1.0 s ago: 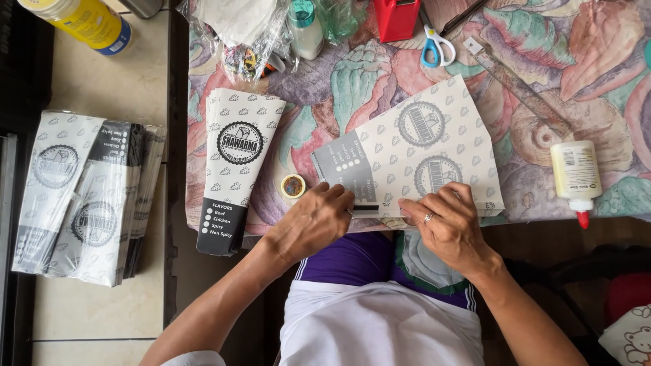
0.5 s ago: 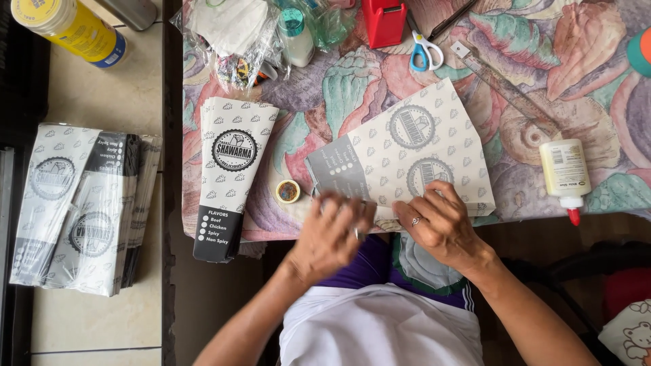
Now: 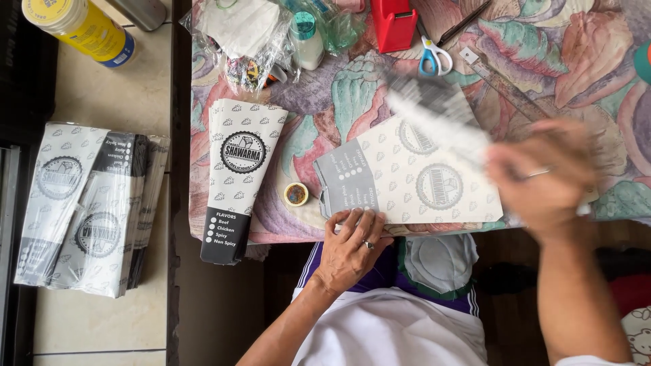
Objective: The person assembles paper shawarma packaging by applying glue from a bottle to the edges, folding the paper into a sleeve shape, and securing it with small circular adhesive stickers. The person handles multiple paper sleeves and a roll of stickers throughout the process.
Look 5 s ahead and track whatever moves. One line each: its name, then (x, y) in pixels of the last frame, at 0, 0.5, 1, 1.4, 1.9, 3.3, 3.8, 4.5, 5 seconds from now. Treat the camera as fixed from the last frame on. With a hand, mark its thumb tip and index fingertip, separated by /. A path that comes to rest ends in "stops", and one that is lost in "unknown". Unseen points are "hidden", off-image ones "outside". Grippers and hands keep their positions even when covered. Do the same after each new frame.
printed shawarma paper wrapper: (458, 137) (413, 158) (410, 167) (408, 172) (416, 178) (415, 184) (415, 180) (415, 184) (416, 186)
left hand: (392, 234)/(383, 217) (394, 231)/(381, 208) (392, 222)/(380, 196) (393, 221)/(377, 194) (396, 224)/(378, 199) (349, 184)/(342, 198) (357, 182)/(348, 196) (359, 191)/(363, 194) (368, 191)/(372, 195)
right hand: (490, 152)/(495, 159) (399, 189)/(408, 206) (398, 123)/(399, 114) (397, 118)/(401, 120) (395, 193)/(395, 194) (438, 206)/(433, 205) (468, 206)/(464, 207) (466, 208)/(464, 205) (469, 211)/(468, 212)

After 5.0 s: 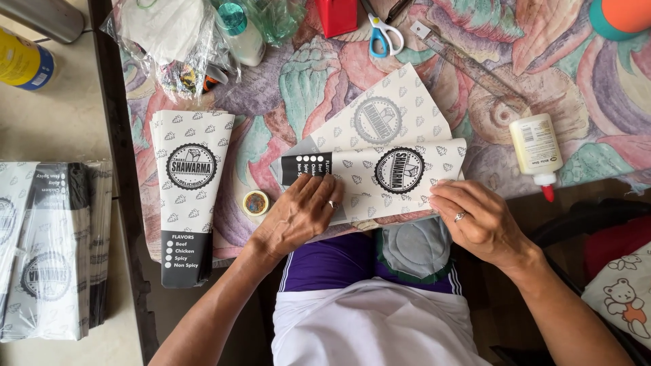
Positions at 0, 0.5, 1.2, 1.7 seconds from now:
small yellow sticker roll: (255, 203) (255, 203) (255, 203) (336, 168)
left hand: (328, 192)/(333, 195) (341, 207)/(346, 193) (361, 217)/(367, 182) (351, 221)/(370, 191)
right hand: (433, 199)/(432, 200) (426, 208)/(416, 201) (289, 210)/(284, 205) (345, 176)/(328, 171)

